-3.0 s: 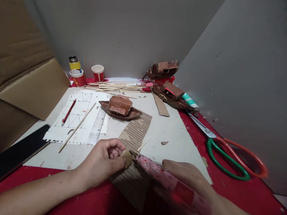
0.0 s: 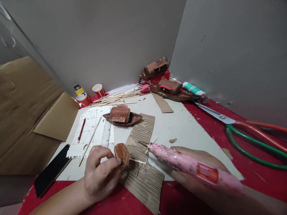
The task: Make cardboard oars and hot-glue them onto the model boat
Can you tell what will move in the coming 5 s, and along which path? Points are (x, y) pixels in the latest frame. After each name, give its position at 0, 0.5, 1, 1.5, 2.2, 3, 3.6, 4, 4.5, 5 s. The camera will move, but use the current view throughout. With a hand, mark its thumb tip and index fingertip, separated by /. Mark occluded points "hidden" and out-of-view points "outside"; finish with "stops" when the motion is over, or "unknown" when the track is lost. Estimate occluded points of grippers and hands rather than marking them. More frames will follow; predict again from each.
pink hot glue gun: (188, 165) (207, 156) (203, 158) (196, 154) (201, 143) (204, 146) (206, 150) (180, 177) (175, 174) (177, 177)
small oval cardboard oar blade: (122, 154) (140, 165) (161, 166) (157, 162) (161, 154) (160, 153) (143, 144) (135, 154) (137, 160) (137, 160)
left hand: (115, 161)/(121, 162) (142, 170)/(134, 162) (165, 177)/(156, 167) (162, 172)/(154, 161) (166, 176)/(157, 169) (159, 166)/(150, 163) (139, 148)/(132, 148) (133, 153)/(127, 154) (135, 155)/(131, 155) (135, 156)/(131, 156)
right hand: (166, 169)/(159, 161) (173, 163)/(172, 159) (175, 171)/(161, 141) (171, 163)/(158, 136) (175, 151)/(170, 148) (173, 152)/(171, 149) (177, 154)/(176, 164) (164, 182)/(176, 182) (162, 180)/(176, 182) (165, 184)/(179, 185)

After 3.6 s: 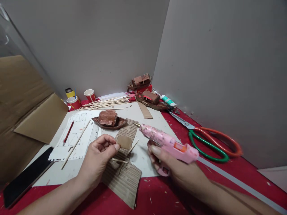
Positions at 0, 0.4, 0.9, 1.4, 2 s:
pink hot glue gun: (168, 145) (150, 169) (148, 167) (150, 170) (149, 170)
small oval cardboard oar blade: (124, 142) (118, 153) (119, 157) stops
left hand: (120, 145)/(115, 146) (115, 151)/(111, 152) (117, 153)/(114, 154) stops
right hand: (148, 149)/(149, 158) (138, 174)/(148, 174) (137, 173)/(148, 174) (139, 177)/(150, 177) (139, 178)/(148, 177)

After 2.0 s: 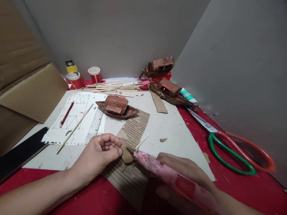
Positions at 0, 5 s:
small oval cardboard oar blade: (127, 155) (123, 164)
left hand: (126, 149)/(121, 148) (121, 162)/(121, 155)

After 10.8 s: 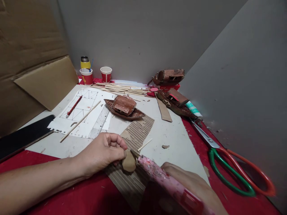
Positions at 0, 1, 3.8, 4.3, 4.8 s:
pink hot glue gun: (170, 184) (171, 190) hidden (178, 181) (176, 183)
right hand: (158, 191)/(161, 192) (156, 197)/(173, 202) unknown

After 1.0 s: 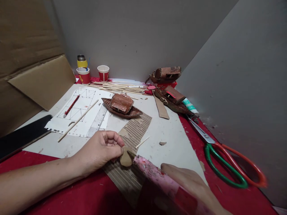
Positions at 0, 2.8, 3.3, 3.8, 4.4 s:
pink hot glue gun: (167, 185) hidden (174, 176) (172, 178) (169, 181)

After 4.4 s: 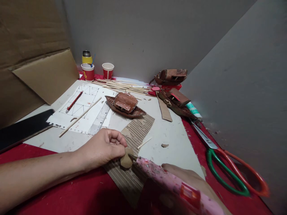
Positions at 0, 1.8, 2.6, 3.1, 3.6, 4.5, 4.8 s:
pink hot glue gun: (173, 184) (173, 183) (178, 187) hidden hidden (224, 180) (190, 191)
small oval cardboard oar blade: (126, 159) (127, 159) (128, 160) (126, 155) (129, 150) (167, 198) (136, 154)
left hand: (125, 154)/(126, 149) (125, 154)/(126, 150) (124, 153)/(125, 149) (123, 148)/(124, 146) (126, 145)/(125, 141) (160, 185)/(156, 178) (131, 150)/(128, 145)
right hand: (155, 184)/(144, 174) (150, 185)/(142, 166) (158, 191)/(170, 202) unknown

